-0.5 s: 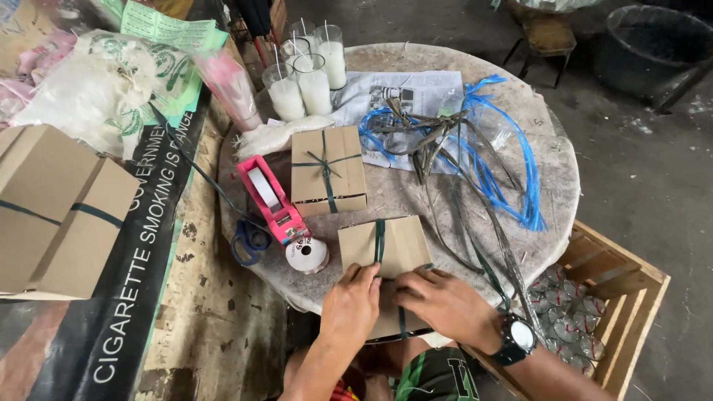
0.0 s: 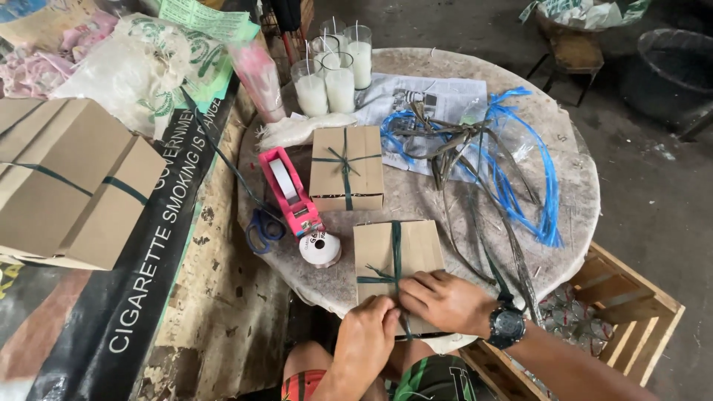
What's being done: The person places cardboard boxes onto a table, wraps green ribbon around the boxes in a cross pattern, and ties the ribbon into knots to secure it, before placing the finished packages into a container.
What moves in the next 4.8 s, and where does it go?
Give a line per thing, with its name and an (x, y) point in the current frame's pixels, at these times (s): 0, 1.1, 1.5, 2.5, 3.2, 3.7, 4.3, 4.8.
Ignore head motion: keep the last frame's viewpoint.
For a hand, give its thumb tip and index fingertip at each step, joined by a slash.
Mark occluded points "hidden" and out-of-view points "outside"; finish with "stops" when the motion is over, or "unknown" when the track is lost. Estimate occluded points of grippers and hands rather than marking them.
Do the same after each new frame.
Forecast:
left hand: (393, 311)/(389, 313) (404, 326)/(414, 320) (389, 302)/(380, 300) (389, 312)/(374, 305) (395, 317)/(384, 309) (393, 306)/(389, 296) (408, 271)/(393, 276) (405, 282)/(395, 281)
right hand: (414, 298)/(406, 294) (410, 296)/(393, 279) (398, 297)/(398, 291) (400, 299)/(418, 297) (403, 291)/(395, 295) (422, 278)/(404, 278) (417, 278)/(412, 267) (410, 264)/(414, 268)

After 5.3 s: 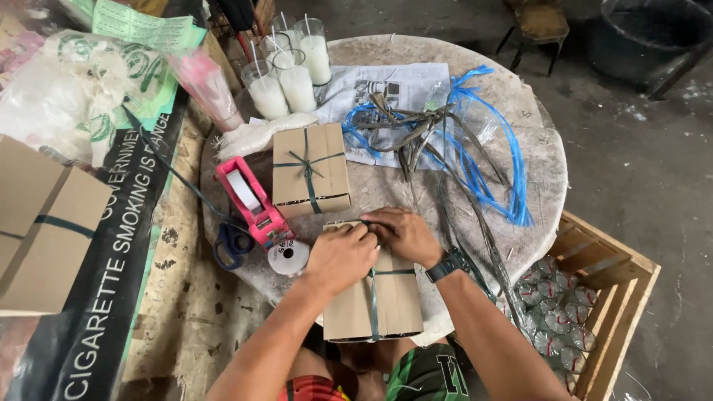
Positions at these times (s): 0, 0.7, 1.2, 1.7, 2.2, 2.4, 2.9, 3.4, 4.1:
small cardboard box: (372, 280) (367, 277) (367, 280) (373, 292) (371, 289) (370, 287) (371, 291) (365, 293) (364, 292)
dark green ribbon: (372, 271) (366, 267) (366, 276) (373, 287) (366, 278) (365, 274) (365, 277) (360, 281) (366, 281)
left hand: (376, 247)/(366, 249) (372, 222)/(353, 235) (392, 300)/(384, 312) (393, 270)/(376, 286) (383, 233)/(362, 247) (374, 222)/(360, 244) (369, 218)/(359, 248) (349, 213)/(349, 213) (364, 265)/(355, 276)
right hand: (372, 225)/(362, 218) (375, 225)/(369, 226) (370, 221)/(366, 219) (369, 232)/(359, 230) (370, 234)/(362, 233) (371, 233)/(368, 235) (379, 244)/(379, 243) (362, 268)/(373, 275) (368, 274)/(373, 273)

